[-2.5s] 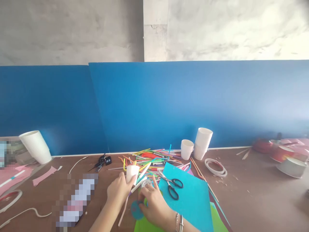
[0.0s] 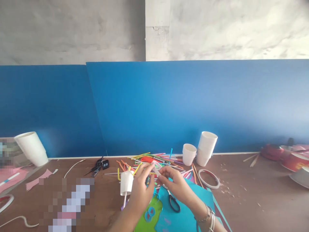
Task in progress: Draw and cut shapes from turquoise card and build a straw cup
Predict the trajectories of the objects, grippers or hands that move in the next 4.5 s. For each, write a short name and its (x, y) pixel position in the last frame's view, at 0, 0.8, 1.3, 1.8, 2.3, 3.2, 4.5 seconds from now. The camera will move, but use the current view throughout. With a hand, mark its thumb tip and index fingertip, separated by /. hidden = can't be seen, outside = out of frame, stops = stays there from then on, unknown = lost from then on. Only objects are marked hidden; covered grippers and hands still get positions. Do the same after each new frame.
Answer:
white paper cup with straws attached: (127, 182) (127, 182) (127, 182) (127, 182) (127, 182) (127, 182) (148, 176)
thin white tape roll: (157, 172) (158, 173) (158, 172) (157, 175) (158, 175) (197, 180) (197, 180)
left hand: (152, 174)/(155, 162) (155, 177)/(158, 167) (153, 172)/(154, 170) (154, 175)/(155, 179) (154, 176)/(157, 179) (142, 169)/(142, 175) (150, 185)/(141, 172)
right hand: (158, 175)/(157, 177) (158, 173)/(158, 177) (161, 175)/(158, 172) (161, 177)/(156, 177) (160, 176)/(157, 175) (148, 171)/(146, 169) (154, 159)/(154, 164)

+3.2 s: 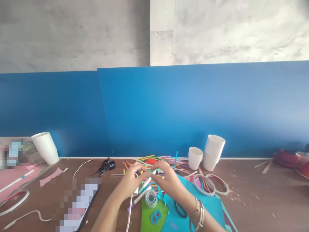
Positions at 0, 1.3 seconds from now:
white paper cup with straws attached: (135, 188) (154, 178)
left hand: (148, 171)/(148, 176) (156, 187)/(147, 174)
right hand: (154, 173)/(152, 171) (160, 161)/(160, 167)

